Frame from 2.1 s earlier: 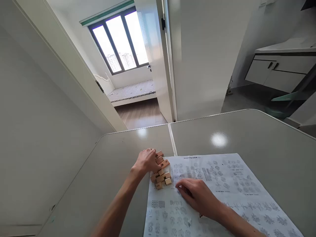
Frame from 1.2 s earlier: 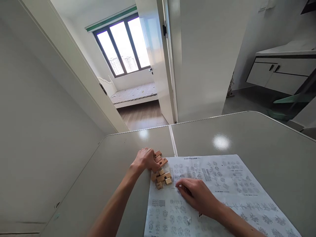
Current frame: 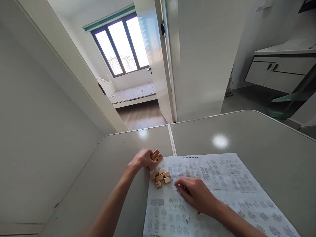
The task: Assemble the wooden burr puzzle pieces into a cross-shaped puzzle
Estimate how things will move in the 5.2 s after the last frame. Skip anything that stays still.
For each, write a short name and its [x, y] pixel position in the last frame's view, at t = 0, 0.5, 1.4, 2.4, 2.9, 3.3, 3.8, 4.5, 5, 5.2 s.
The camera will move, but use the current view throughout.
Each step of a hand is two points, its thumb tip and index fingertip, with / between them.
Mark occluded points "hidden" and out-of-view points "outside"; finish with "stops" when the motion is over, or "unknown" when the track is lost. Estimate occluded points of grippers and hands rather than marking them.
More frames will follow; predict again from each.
dark flat slotted wooden piece: [158, 159] [159, 156] [184, 188] [186, 176] [186, 185] [189, 187] [190, 185] [193, 188] [196, 174] [194, 170]
dark flat notched wooden piece: [156, 155] [157, 153] [185, 171] [182, 173] [182, 177] [181, 183] [181, 183] [179, 189] [182, 185] [184, 186]
dark flat slotted wooden piece: hidden hidden hidden [176, 172] [178, 169] [176, 166] [174, 164] [178, 169] [175, 168] [175, 168]
left hand: [155, 164]/[151, 162] [157, 162]/[156, 160] [183, 190]/[186, 181] [186, 179]/[181, 167] [178, 170]/[179, 166] [174, 168]/[178, 164] [171, 168]/[175, 161] [174, 170]/[181, 166] [185, 188]/[180, 185] [186, 185]/[184, 188]
right hand: [180, 186]/[177, 191] [180, 186]/[176, 190] [191, 162]/[189, 162] [188, 164]/[188, 168] [187, 166]/[187, 169] [188, 167]/[186, 170] [188, 196]/[184, 172] [189, 201]/[198, 191] [189, 161]/[191, 173] [190, 161]/[190, 168]

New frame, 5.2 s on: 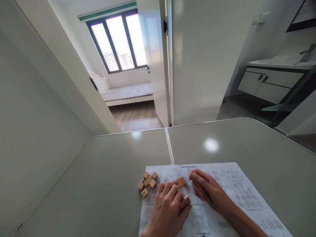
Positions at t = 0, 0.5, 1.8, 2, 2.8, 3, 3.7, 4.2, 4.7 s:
dark flat slotted wooden piece: [197, 184] [193, 174] [188, 180] [188, 180] [187, 180] [186, 183] stops
dark flat notched wooden piece: [184, 202] [190, 190] [179, 186] [179, 187] [178, 188] [177, 190] stops
left hand: [187, 201]/[184, 206] [186, 194]/[191, 197] [181, 189]/[180, 187] [182, 191]/[180, 189] [179, 191]/[179, 187] [179, 193]/[180, 189] [177, 191]/[180, 187] [181, 193]/[181, 188] [183, 192]/[182, 189]
right hand: [193, 173]/[192, 181] [196, 169]/[184, 167] [184, 189]/[180, 168] [184, 191]/[179, 169] [183, 190]/[179, 168] [182, 191]/[178, 170] [183, 192]/[177, 172] [183, 190]/[178, 171] [183, 189]/[178, 172]

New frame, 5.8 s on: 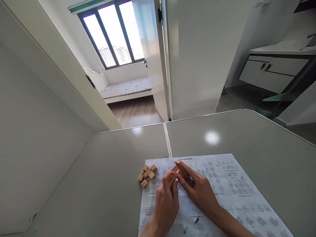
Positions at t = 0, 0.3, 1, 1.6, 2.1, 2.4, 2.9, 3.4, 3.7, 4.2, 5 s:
dark flat slotted wooden piece: [182, 171] [182, 171] [179, 172] [176, 171] [164, 167] [164, 167] [167, 168] [172, 176] [172, 177] [171, 185] [169, 178]
dark flat notched wooden piece: [174, 178] [175, 178] [175, 180] [171, 177] [164, 166] [164, 165] [167, 166] [173, 174] [173, 178] [176, 186] [170, 184]
dark flat slotted wooden piece: [171, 172] [171, 172] [171, 172] [171, 172] [171, 172] [171, 172] [172, 175] [181, 173] [178, 167] [179, 177] [174, 191]
left hand: [174, 181]/[176, 174] [174, 183]/[176, 176] [176, 183]/[178, 175] [173, 178]/[173, 173] [158, 169]/[161, 170] [158, 169]/[161, 170] [159, 169]/[162, 170] [165, 171]/[165, 177] [163, 171]/[168, 179] [165, 172]/[173, 181] [165, 171]/[173, 181]
right hand: [179, 175]/[176, 161] [180, 176]/[178, 161] [181, 177]/[175, 166] [183, 175]/[179, 161] [180, 181]/[172, 174] [178, 183]/[169, 169] [180, 179]/[176, 172] [183, 174]/[179, 173] [186, 168]/[183, 168] [187, 169]/[182, 174] [183, 175]/[178, 180]

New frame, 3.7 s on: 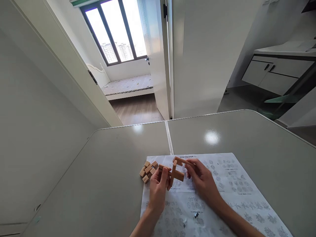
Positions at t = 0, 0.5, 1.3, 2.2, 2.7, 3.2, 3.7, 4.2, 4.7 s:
dark flat slotted wooden piece: [173, 172] [173, 181] [170, 174] [172, 176] [173, 177] [172, 177] [173, 180] [174, 178] [175, 178]
dark flat notched wooden piece: [175, 174] [177, 181] [172, 180] [178, 181] [179, 183] [180, 183] [180, 184] [180, 181] [181, 180]
dark flat slotted wooden piece: [182, 162] [183, 171] [178, 184] [173, 185] [174, 186] [174, 188] [174, 190] [174, 182] [175, 183]
left hand: [165, 167]/[169, 175] [166, 167]/[174, 177] [167, 167]/[174, 177] [166, 167]/[174, 177] [167, 167]/[175, 174] [165, 166]/[176, 176] [176, 184]/[176, 174] [177, 188]/[179, 175] [179, 191]/[181, 174]
right hand: [187, 165]/[184, 165] [188, 165]/[184, 171] [184, 171]/[179, 176] [182, 174]/[173, 173] [181, 175]/[173, 170] [181, 175]/[174, 171] [181, 175]/[174, 171] [182, 173]/[175, 171] [181, 172]/[176, 167]

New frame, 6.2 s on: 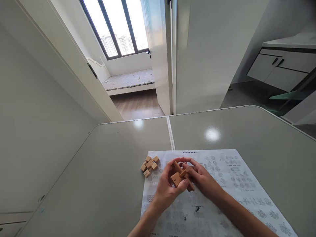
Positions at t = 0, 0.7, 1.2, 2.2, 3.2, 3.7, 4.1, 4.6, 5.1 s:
dark flat slotted wooden piece: [181, 171] [197, 149] [211, 147] stops
dark flat notched wooden piece: [183, 173] [197, 148] [211, 146] stops
dark flat slotted wooden piece: [178, 177] [197, 150] [210, 147] stops
light notched wooden block: [146, 163] [146, 163] [146, 163] [146, 163] [163, 163] [175, 170] [172, 171] [171, 164] [170, 164]
light notched wooden block: [151, 163] [151, 163] [151, 163] [151, 163] [166, 167] [178, 174] [177, 175] [181, 163] [180, 163]
light notched wooden block: [151, 170] [151, 170] [151, 170] [151, 170] [167, 172] [178, 181] [176, 184] stops
left hand: [189, 181]/[183, 160] [181, 172]/[175, 155] [182, 172]/[180, 161] [171, 170]/[175, 163] [172, 169]/[164, 156] [185, 181]/[178, 163] [164, 163]/[167, 165] [173, 173]/[169, 167] [172, 171]/[169, 167]
right hand: [184, 164]/[178, 162] [195, 154]/[192, 152] [206, 148]/[206, 147] [197, 154]/[198, 156] [195, 156]/[196, 158] [187, 162]/[187, 166] [184, 174]/[180, 172] [185, 165]/[183, 163] [185, 168]/[181, 161]

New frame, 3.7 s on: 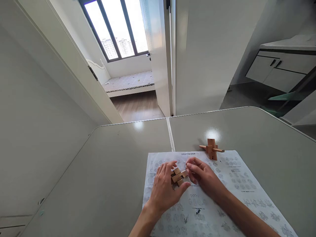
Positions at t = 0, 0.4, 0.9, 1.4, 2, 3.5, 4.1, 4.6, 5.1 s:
light notched wooden block: [175, 172] [173, 173] [171, 166] [170, 166] [170, 163] [170, 161] [172, 162] stops
light notched wooden block: [179, 176] [178, 177] [181, 164] [181, 165] [180, 165] [180, 166] [178, 169] [164, 168] [165, 164]
light notched wooden block: [179, 183] [176, 186] [176, 186] [176, 186] [176, 186] [176, 186] [176, 186] [176, 187] [183, 170]
left hand: [186, 183]/[179, 165] [164, 165]/[168, 167] [173, 175]/[170, 169] [172, 173]/[169, 169] [165, 163]/[166, 161] [167, 166]/[167, 166] [176, 169]/[176, 170] [159, 157]/[164, 162] [170, 162]/[170, 155]
right hand: [187, 163]/[187, 167] [184, 176]/[181, 173] [185, 167]/[183, 164] [185, 170]/[182, 163] [184, 171]/[181, 171] [187, 161]/[184, 167] [186, 163]/[184, 169] [176, 191]/[175, 184] [183, 166]/[182, 170]

